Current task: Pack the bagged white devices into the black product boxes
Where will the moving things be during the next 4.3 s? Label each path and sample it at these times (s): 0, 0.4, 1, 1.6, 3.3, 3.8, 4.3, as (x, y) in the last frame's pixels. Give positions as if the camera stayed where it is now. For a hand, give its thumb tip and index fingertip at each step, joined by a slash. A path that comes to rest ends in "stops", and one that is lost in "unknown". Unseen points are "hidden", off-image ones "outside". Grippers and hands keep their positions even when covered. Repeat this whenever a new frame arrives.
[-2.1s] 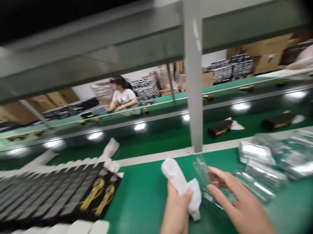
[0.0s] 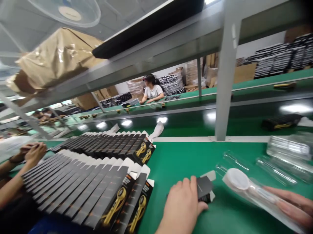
bagged white device: hidden (249, 207) (253, 219) (250, 221) hidden hidden outside
clear plastic cover: hidden (260, 209) (259, 219) (252, 219) hidden hidden outside
black product box: (198, 190) (204, 197) (216, 208) (216, 213) (202, 199) (202, 214) (219, 220)
left hand: (204, 209)/(195, 181) (220, 221)/(202, 186) outside/(211, 196) outside/(213, 202) outside/(201, 189) outside/(199, 197) outside/(213, 204)

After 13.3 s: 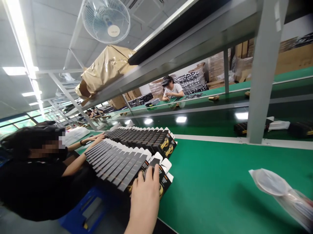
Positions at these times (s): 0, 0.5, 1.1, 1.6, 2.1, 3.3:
bagged white device: hidden hidden (295, 227) outside outside (265, 190)
black product box: (157, 181) (219, 188) (237, 199) (241, 215) (233, 215) (227, 176)
left hand: (151, 180)/(154, 165) (227, 211)/(220, 176) outside/(236, 189) outside/(240, 198) outside/(224, 200) (231, 186)/(220, 167)

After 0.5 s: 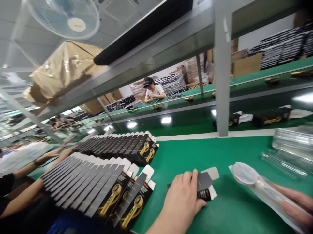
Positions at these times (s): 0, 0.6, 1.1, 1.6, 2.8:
bagged white device: hidden (254, 208) (255, 219) (244, 219) (233, 179)
black product box: (198, 186) (211, 195) (216, 209) (209, 211) (204, 173)
left hand: (205, 207)/(198, 174) (228, 225)/(210, 185) outside/(214, 193) outside/(201, 198) (207, 182)/(198, 165)

